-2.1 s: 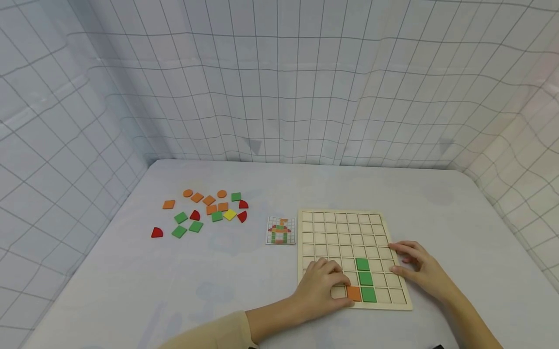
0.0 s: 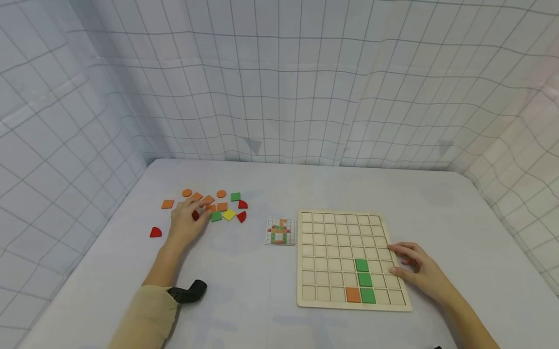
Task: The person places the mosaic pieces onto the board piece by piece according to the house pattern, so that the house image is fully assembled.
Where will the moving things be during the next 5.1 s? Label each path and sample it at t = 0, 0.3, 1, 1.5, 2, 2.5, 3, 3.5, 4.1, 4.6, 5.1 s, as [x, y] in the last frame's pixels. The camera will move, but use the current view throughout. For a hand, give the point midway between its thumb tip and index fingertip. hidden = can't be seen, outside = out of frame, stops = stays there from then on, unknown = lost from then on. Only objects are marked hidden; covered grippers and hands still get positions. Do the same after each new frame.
orange square tile: [211, 208] [211, 208] [209, 208] [225, 205] [274, 227] [313, 260] [335, 289] [338, 293] stops
left hand: [203, 207] [198, 210] [198, 210] [214, 208] [262, 230] [300, 262] [323, 290] [327, 294] [326, 295] [327, 294] [318, 281]

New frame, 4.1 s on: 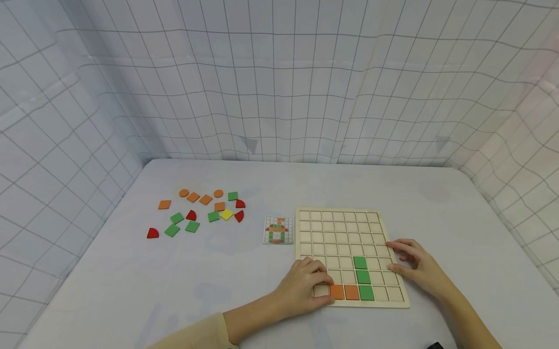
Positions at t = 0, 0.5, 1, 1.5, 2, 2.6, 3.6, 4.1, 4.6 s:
green square tile: [214, 216] [214, 216] [214, 216] [214, 216] [214, 216] [214, 217] [274, 223] [306, 246] [320, 260]
left hand: [325, 293] [325, 293] [316, 279] [238, 219] [204, 216] [204, 218] [265, 227] [297, 247] [310, 261]

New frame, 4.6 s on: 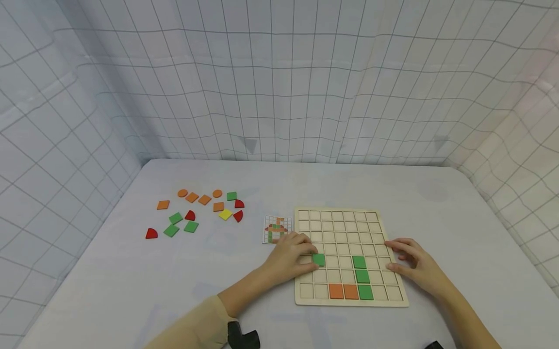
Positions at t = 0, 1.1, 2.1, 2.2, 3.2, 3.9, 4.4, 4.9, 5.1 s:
green square tile: [191, 227] [191, 227] [191, 227] [191, 227] [196, 224] [246, 222] [293, 248] [315, 272] [319, 276]
left hand: [309, 261] [303, 251] [187, 226] [185, 227] [184, 226] [235, 225] [282, 250] [304, 274] [307, 277]

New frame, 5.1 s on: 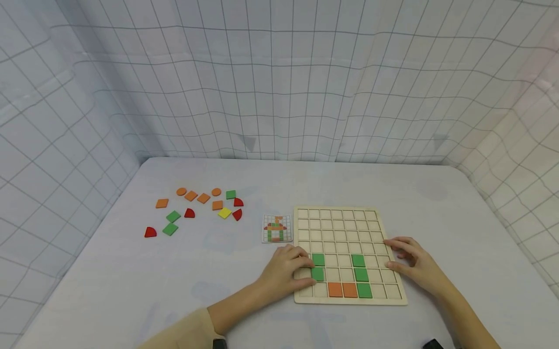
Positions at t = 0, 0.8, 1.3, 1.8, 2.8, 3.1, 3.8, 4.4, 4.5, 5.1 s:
green square tile: [170, 229] [170, 229] [170, 229] [170, 229] [170, 229] [170, 228] [184, 220] [255, 228] [266, 235] [314, 277]
left hand: [306, 275] [309, 276] [295, 261] [217, 220] [161, 232] [160, 232] [174, 224] [245, 232] [257, 238] [304, 278]

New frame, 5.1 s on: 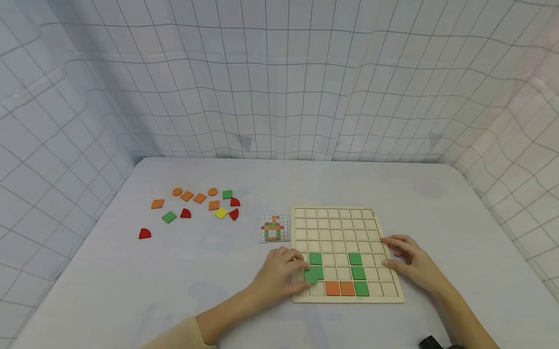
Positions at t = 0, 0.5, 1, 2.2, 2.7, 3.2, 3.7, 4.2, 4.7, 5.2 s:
green square tile: [311, 276] [318, 287] stops
yellow square tile: [221, 212] [221, 212] [221, 212] [221, 212] [221, 212] [221, 212] [222, 213] [225, 209] [262, 214] [299, 230]
left hand: [301, 278] [308, 288] [309, 289] [304, 282] [226, 214] [210, 212] [212, 214] [215, 211] [253, 216] [290, 233]

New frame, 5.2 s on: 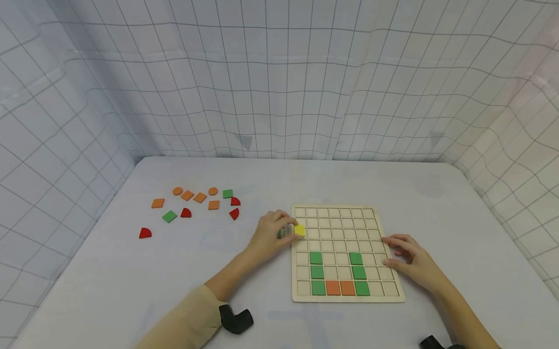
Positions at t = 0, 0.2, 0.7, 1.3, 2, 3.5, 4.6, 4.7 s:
yellow square tile: [300, 230] [309, 237] [314, 242] stops
left hand: [290, 232] [299, 238] [305, 244] [305, 245] [293, 231] [223, 202] stops

